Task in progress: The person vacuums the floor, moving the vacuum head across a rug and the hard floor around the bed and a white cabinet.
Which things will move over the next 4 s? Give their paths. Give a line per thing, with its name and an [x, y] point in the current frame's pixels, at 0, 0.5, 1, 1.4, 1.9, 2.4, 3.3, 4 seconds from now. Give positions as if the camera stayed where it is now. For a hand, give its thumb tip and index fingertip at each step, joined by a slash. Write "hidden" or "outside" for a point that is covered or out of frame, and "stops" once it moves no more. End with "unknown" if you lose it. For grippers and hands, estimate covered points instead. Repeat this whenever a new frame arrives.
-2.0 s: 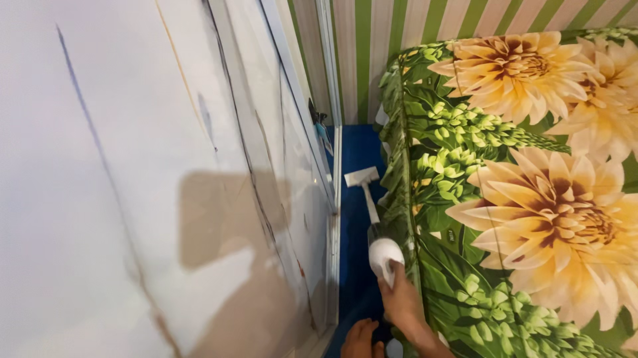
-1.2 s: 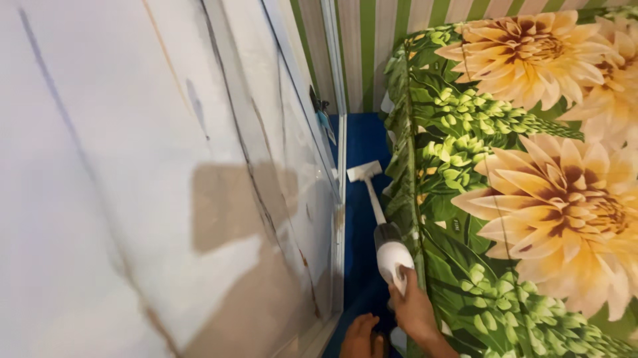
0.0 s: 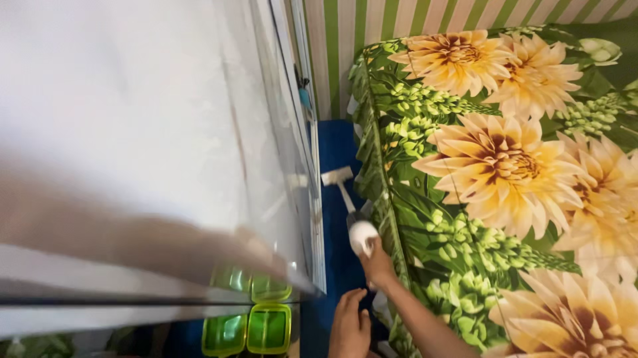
white handheld vacuum cleaner: [357, 222] [370, 295] [382, 327] outside outside outside outside outside
left hand: [366, 314]/[366, 295] [376, 324]/[377, 309] outside outside outside outside outside outside
right hand: [362, 252]/[369, 240] [376, 339]/[389, 318] outside/[401, 357] outside outside outside outside outside

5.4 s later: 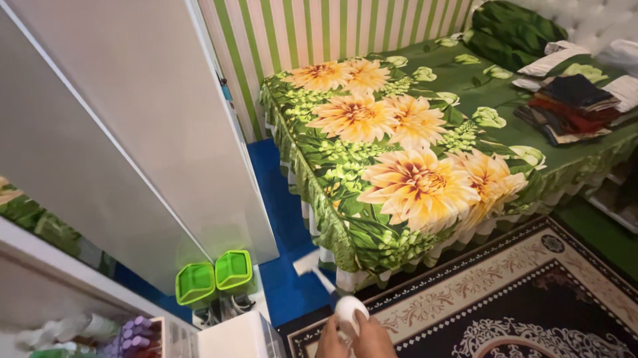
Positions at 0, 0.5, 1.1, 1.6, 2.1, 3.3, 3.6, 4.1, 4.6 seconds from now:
white handheld vacuum cleaner: [340, 297] [341, 301] [342, 296] [334, 301] [347, 339] outside outside outside outside
left hand: [342, 331]/[338, 306] [337, 339]/[335, 316] [340, 350]/[337, 324] [333, 347]/[334, 325] outside/[335, 336] outside outside outside outside
right hand: [358, 335]/[357, 310] [359, 341]/[358, 312] [366, 351]/[363, 309] [356, 356]/[353, 314] outside/[367, 347] outside outside outside outside

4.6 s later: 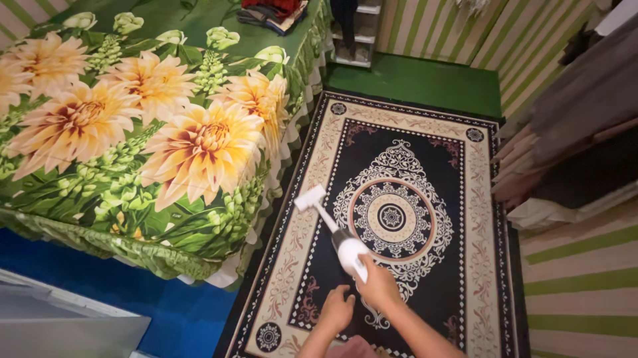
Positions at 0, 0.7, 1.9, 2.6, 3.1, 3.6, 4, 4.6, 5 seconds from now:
white handheld vacuum cleaner: [343, 240] [353, 264] [316, 253] [351, 262] [353, 217] [376, 263] [380, 264] [373, 269] [377, 236]
left hand: [353, 294]/[346, 285] [333, 296]/[327, 287] [282, 278]/[279, 270] [314, 288]/[312, 278] [310, 287]/[308, 277] [329, 285]/[329, 275] [335, 291]/[334, 281] [353, 302]/[351, 290] [342, 296]/[340, 284]
right hand: [354, 272]/[360, 257] [368, 304]/[380, 288] [319, 302]/[331, 283] [359, 309]/[372, 296] [351, 248]/[367, 239] [380, 308]/[395, 297] [379, 307]/[396, 297] [365, 315]/[383, 302] [370, 267]/[386, 261]

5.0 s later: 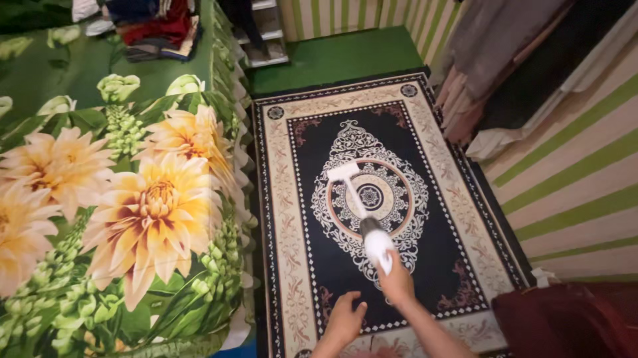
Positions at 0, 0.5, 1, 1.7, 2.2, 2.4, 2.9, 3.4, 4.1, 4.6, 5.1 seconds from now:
white handheld vacuum cleaner: [371, 230] [396, 248] [396, 232] [408, 258] [416, 182] [422, 192] [445, 216] [441, 153] [490, 180] [520, 176] [512, 169]
left hand: [363, 301]/[356, 289] [376, 296]/[370, 285] [378, 293]/[372, 282] [377, 288]/[371, 276] [393, 262]/[385, 251] [401, 260]/[393, 251] [427, 259]/[419, 250] [429, 221]/[421, 212] [489, 214]/[479, 206] [529, 227]/[517, 220] [528, 206]/[514, 199]
right hand: [376, 262]/[388, 249] [411, 287]/[420, 274] [400, 268]/[410, 257] [416, 304]/[427, 290] [419, 207]/[427, 198] [431, 218]/[438, 208] [452, 251]/[461, 242] [446, 172]/[453, 165] [506, 214]/[510, 202] [538, 208]/[543, 196] [527, 200]/[533, 186]

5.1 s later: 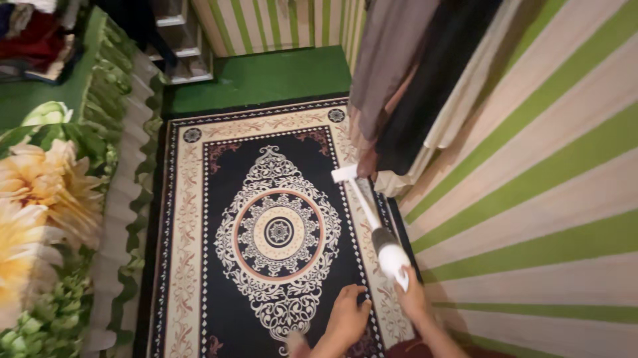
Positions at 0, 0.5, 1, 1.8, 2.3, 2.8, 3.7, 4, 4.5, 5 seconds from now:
white handheld vacuum cleaner: [384, 241] [364, 214] [353, 175] [344, 125] [333, 139] [332, 145] [321, 123] [338, 149] [327, 151] [311, 128]
left hand: [368, 301]/[361, 288] [345, 256]/[340, 245] [329, 233]/[325, 226] [322, 185]/[316, 180] [312, 178]/[307, 172] [317, 191]/[311, 185] [316, 195]/[309, 191] [323, 194]/[316, 189] [330, 197]/[323, 192] [319, 192]/[312, 188]
right hand: [393, 278]/[403, 261] [372, 250]/[382, 239] [357, 204]/[366, 192] [351, 150]/[359, 141] [342, 166]/[349, 151] [349, 180]/[352, 160] [341, 146]/[341, 129] [365, 180]/[366, 161] [354, 183]/[354, 164] [332, 154]/[334, 137]

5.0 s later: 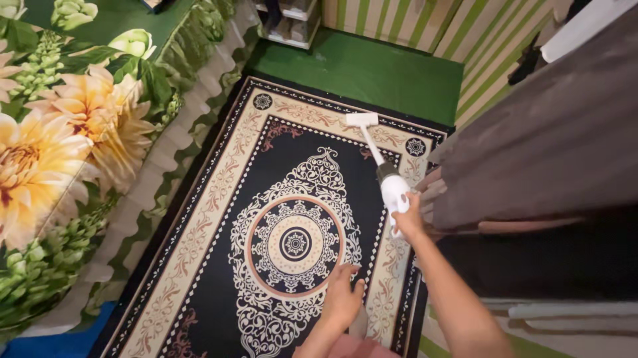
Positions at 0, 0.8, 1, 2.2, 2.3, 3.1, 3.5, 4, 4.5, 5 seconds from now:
white handheld vacuum cleaner: [387, 173] [386, 196] [377, 161] [370, 145] [368, 149] [367, 199] [355, 168] [369, 235] [341, 159] [355, 242]
left hand: [362, 283]/[356, 269] [365, 283]/[360, 269] [360, 278]/[354, 265] [352, 273]/[346, 261] [351, 276]/[345, 265] [362, 280]/[356, 268] [356, 281]/[348, 269] [358, 281]/[351, 268] [337, 280]/[329, 269] [340, 279]/[332, 269]
right hand: [396, 216]/[408, 195] [401, 242]/[412, 217] [387, 200]/[398, 179] [379, 180]/[389, 163] [379, 184]/[390, 166] [384, 250]/[392, 225] [368, 209]/[377, 187] [401, 298]/[405, 267] [359, 196]/[366, 174] [393, 299]/[395, 268]

